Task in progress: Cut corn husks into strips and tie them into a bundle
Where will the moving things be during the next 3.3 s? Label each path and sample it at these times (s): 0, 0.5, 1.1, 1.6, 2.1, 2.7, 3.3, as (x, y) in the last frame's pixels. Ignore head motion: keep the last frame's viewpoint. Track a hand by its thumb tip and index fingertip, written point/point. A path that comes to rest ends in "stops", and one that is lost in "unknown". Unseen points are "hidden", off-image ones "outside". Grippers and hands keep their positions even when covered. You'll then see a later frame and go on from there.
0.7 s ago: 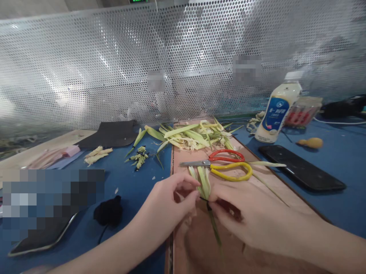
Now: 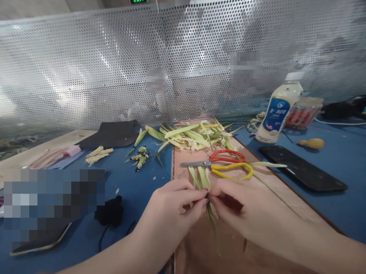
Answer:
corn husk strip bundle with black tie: (208, 197) (207, 197) (206, 196) (206, 197) (204, 197) (204, 199) (204, 204)
left hand: (204, 198)/(212, 195) (200, 198)/(208, 200) (202, 197)/(209, 195) (198, 198)/(204, 206) (193, 201)/(198, 208) (194, 206)/(198, 211) (201, 210)/(201, 214)
right hand: (219, 195)/(225, 208) (216, 192)/(223, 205) (215, 192)/(215, 207) (212, 195)/(208, 205) (214, 198)/(217, 212) (217, 207)/(217, 219) (215, 207)/(222, 223)

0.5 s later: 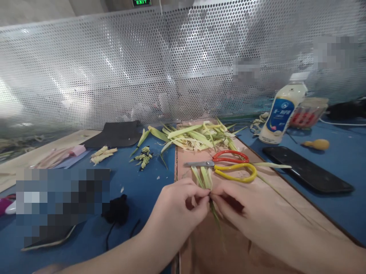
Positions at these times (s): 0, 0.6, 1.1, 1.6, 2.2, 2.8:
corn husk strip bundle with black tie: (210, 196) (210, 196) (209, 197) (207, 197) (207, 199) (208, 204)
left hand: (204, 198)/(212, 200) (206, 197)/(213, 195) (202, 198)/(208, 206) (196, 200)/(202, 208) (198, 205)/(202, 210) (204, 209)/(205, 214)
right hand: (220, 192)/(227, 205) (219, 192)/(219, 206) (215, 194)/(211, 205) (218, 198)/(221, 212) (220, 206)/(220, 219) (218, 206)/(226, 222)

